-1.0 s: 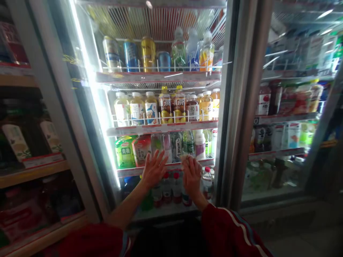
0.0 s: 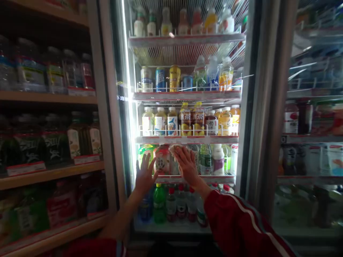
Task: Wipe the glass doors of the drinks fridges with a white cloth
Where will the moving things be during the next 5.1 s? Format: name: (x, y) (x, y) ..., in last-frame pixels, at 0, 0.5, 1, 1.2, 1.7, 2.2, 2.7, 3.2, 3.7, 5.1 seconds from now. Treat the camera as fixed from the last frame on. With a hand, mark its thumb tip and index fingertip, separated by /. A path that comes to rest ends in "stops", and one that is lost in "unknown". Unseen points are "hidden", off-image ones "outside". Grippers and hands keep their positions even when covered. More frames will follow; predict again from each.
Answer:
white cloth: (176, 151) (158, 150) (137, 157) (134, 166) (131, 176) (157, 183) (176, 181) (195, 186) (215, 180) (208, 174)
left hand: (157, 169)/(156, 157) (142, 173)/(139, 161) (126, 176)/(125, 162) (127, 185)/(126, 171) (123, 196)/(122, 180) (145, 206)/(146, 191) (164, 207)/(166, 191) (186, 208)/(189, 192) (200, 203)/(204, 188) (196, 191)/(199, 177)
right hand: (180, 162)/(173, 152) (163, 160)/(155, 152) (144, 167)/(132, 160) (140, 175)/(129, 170) (138, 186)/(127, 180) (164, 194)/(154, 187) (182, 194)/(175, 185) (202, 197)/(193, 188) (219, 193)/(213, 181) (212, 185)/(209, 173)

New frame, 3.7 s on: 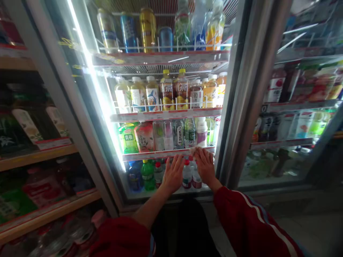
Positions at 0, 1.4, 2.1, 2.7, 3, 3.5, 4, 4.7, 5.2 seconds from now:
white cloth: (196, 152) (189, 147) (161, 140) (130, 139) (117, 150) (109, 146) (115, 138) (144, 121) (157, 126)
left hand: (181, 172)/(185, 160) (177, 163)/(180, 150) (153, 164)/(153, 150) (127, 167)/(124, 153) (115, 167)/(111, 154) (112, 164)/(104, 150) unknown
right hand: (199, 162)/(194, 153) (193, 156)/(189, 146) (166, 151)/(158, 142) (135, 149)/(125, 143) (123, 157)/(111, 152) (117, 154)/(103, 149) (124, 145)/(109, 139) (148, 133)/(141, 122) (162, 137)/(156, 128)

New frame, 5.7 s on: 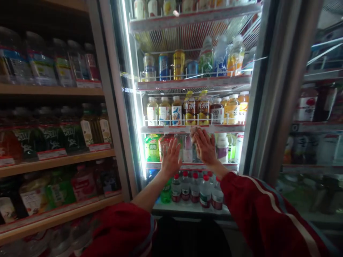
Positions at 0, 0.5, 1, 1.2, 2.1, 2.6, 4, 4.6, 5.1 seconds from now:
white cloth: (196, 133) (206, 136) (217, 130) (212, 144) (248, 130) (249, 137) (191, 108) (150, 107) (159, 107)
left hand: (179, 158)/(181, 143) (187, 159)/(188, 145) (188, 160)/(189, 146) (191, 161)/(193, 148) (213, 159)/(218, 146) (241, 144)/(247, 133) (192, 118)/(193, 106) (155, 112)/(150, 101) (163, 113)/(161, 101)
right hand: (196, 145)/(193, 135) (206, 147)/(203, 137) (215, 143)/(215, 132) (212, 155)/(209, 145) (243, 140)/(252, 128) (250, 146)/(257, 134) (203, 116)/(203, 105) (199, 119)/(197, 108) (199, 119)/(197, 109)

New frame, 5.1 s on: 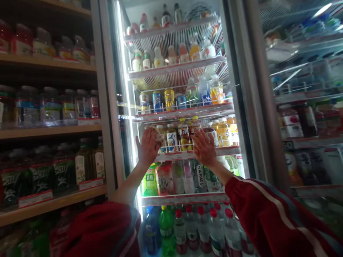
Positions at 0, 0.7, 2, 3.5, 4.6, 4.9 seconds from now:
white cloth: (154, 136) (146, 132) (182, 136) (211, 137) (201, 122) (201, 124)
left hand: (159, 142)/(156, 131) (152, 136)/(145, 126) (174, 154)/(167, 138) (183, 153)/(179, 140) (172, 147)/(168, 134) (165, 147)/(160, 135)
right hand: (194, 146)/(191, 135) (194, 146)/(191, 135) (180, 147)/(176, 137) (207, 147)/(206, 136) (196, 131)/(194, 119) (197, 132)/(194, 122)

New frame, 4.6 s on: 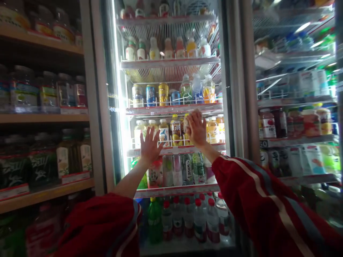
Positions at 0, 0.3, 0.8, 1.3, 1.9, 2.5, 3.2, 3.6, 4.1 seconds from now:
white cloth: (192, 119) (192, 121) (164, 131) (147, 134) (121, 146) (117, 156) (130, 151) (140, 157) (157, 155)
left hand: (163, 142)/(160, 130) (157, 141)/(152, 129) (147, 145)/(142, 133) (132, 149)/(127, 138) (115, 156)/(111, 144) (109, 161)/(106, 149) (116, 176)/(113, 162) (128, 174)/(126, 160) (148, 169)/(146, 156)
right hand: (187, 127)/(186, 116) (188, 129)/(186, 119) (164, 141)/(158, 132) (144, 145)/(139, 136) (121, 155)/(114, 151) (118, 167)/(111, 163) (128, 162)/(123, 155) (140, 167)/(133, 160) (157, 165)/(151, 157)

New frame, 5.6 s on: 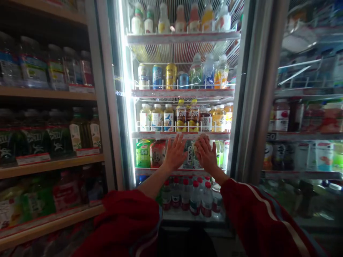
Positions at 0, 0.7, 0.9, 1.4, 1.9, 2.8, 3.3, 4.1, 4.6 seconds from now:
white cloth: (200, 143) (228, 143) (231, 131) (230, 147) (215, 143) (180, 143) (169, 146) (166, 138) (152, 146)
left hand: (186, 152)/(186, 140) (204, 158)/(206, 145) (205, 156)/(207, 143) (200, 160)/(202, 148) (186, 159)/(186, 146) (167, 157)/(167, 145) (159, 159)/(158, 146) (152, 164)/(149, 150) (148, 162)/(146, 150)
right hand: (197, 151)/(195, 141) (220, 149)/(224, 139) (226, 136)/(231, 125) (224, 152)/(229, 141) (208, 149)/(208, 138) (178, 154)/(172, 146) (170, 155)/(163, 147) (162, 147)/(159, 137) (153, 153)/(148, 142)

